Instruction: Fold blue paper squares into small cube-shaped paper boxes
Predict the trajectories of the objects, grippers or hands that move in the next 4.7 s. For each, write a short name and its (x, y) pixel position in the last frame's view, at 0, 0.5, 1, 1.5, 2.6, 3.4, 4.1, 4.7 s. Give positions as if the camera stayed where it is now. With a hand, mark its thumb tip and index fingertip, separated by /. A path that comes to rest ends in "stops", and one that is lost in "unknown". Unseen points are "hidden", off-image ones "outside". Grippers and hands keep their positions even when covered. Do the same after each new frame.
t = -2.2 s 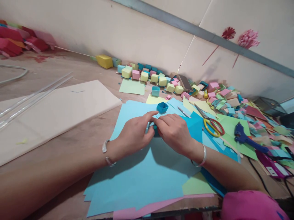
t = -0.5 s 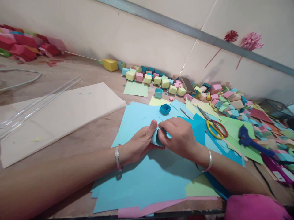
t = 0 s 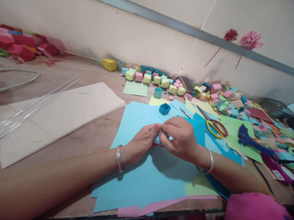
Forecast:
light blue paper box: (158, 138) (158, 132) (161, 137) (161, 136) (150, 123) (154, 98) (153, 100) (153, 100)
left hand: (163, 123)/(164, 139) (154, 115)/(164, 135) (161, 121)/(167, 138) (163, 125)/(167, 137) (142, 107)/(158, 118) (166, 171)/(171, 150) (166, 171)/(170, 150) (165, 167)/(171, 150)
right hand: (163, 130)/(164, 138) (166, 126)/(169, 134) (168, 130)/(168, 136) (162, 129)/(162, 135) (156, 127)/(152, 131) (155, 98)/(156, 100) (166, 96)/(167, 96) (178, 107)/(174, 109)

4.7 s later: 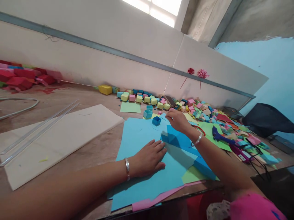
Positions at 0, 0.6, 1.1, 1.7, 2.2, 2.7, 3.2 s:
light blue paper box: (147, 114) (147, 114) (147, 114) (149, 128) (147, 128) (147, 129) (143, 130)
left hand: (165, 167)/(167, 152) (166, 169)/(167, 153) (169, 165)/(166, 153) (156, 132)/(152, 123) (155, 132)/(147, 120) (150, 132)/(147, 119) (149, 135)/(146, 119)

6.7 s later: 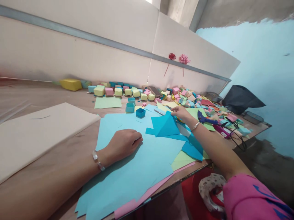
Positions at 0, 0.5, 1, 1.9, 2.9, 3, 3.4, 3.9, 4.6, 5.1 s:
bright blue paper square: (165, 125) (116, 117) (125, 130) (134, 131) (136, 132) (136, 132) (137, 132) (144, 124) (146, 118) (145, 119)
right hand: (171, 113)/(171, 110) (133, 146)/(127, 149) (135, 144)/(133, 146) (136, 122)/(140, 124) (137, 120)/(137, 123) (138, 120)/(137, 123) (139, 120)/(138, 123) (144, 114)/(143, 117) (149, 108)/(148, 111) (148, 109)/(146, 112)

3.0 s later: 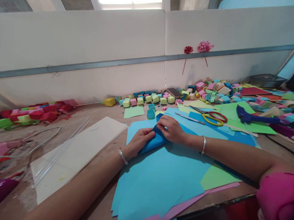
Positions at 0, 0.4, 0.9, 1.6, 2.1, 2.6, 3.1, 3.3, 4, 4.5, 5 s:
bright blue paper square: (154, 140) (155, 140) (160, 131) (162, 124) (162, 125) (165, 131) (167, 137) stops
left hand: (159, 133)/(160, 135) (159, 133)/(159, 136) (161, 137)/(160, 138) (155, 129)/(155, 141) (154, 131)/(152, 139) (154, 134)/(157, 129) (152, 141)/(160, 139) (152, 141)/(159, 140) (151, 143)/(159, 140) (150, 145)/(159, 141) (152, 141)/(160, 143)
right hand: (157, 126)/(157, 129) (158, 126)/(158, 128) (162, 118)/(163, 122) (167, 112)/(166, 115) (166, 113)/(165, 116) (167, 119)/(167, 122) (165, 127)/(164, 129) (165, 128)/(165, 130) (163, 127)/(165, 129) stops

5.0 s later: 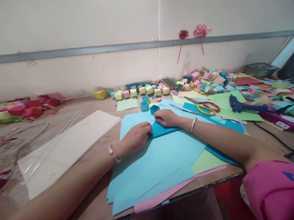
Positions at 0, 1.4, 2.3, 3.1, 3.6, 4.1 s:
bright blue paper square: (160, 130) (162, 129) (159, 131) (162, 129) (164, 128) (167, 126)
left hand: (145, 133)/(153, 135) (147, 142)/(163, 139) (136, 147)/(134, 155) (158, 143)/(156, 143) (161, 144)/(165, 136) (166, 139)/(172, 132)

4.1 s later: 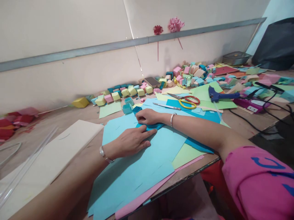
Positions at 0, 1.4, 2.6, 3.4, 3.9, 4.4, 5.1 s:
bright blue paper square: (151, 127) (141, 130) (135, 124) (133, 124) (128, 121) (124, 117) (124, 117)
left hand: (149, 141)/(155, 132) (151, 145)/(152, 137) (128, 123)/(130, 128) (126, 122)/(127, 126) (123, 121)/(123, 125) (111, 120)/(113, 123) unknown
right hand: (141, 121)/(141, 123) (141, 122)/(142, 123) (136, 119)/(141, 119) (134, 115)/(136, 116) (135, 113)/(135, 116) (144, 116)/(140, 120) (146, 114)/(137, 117)

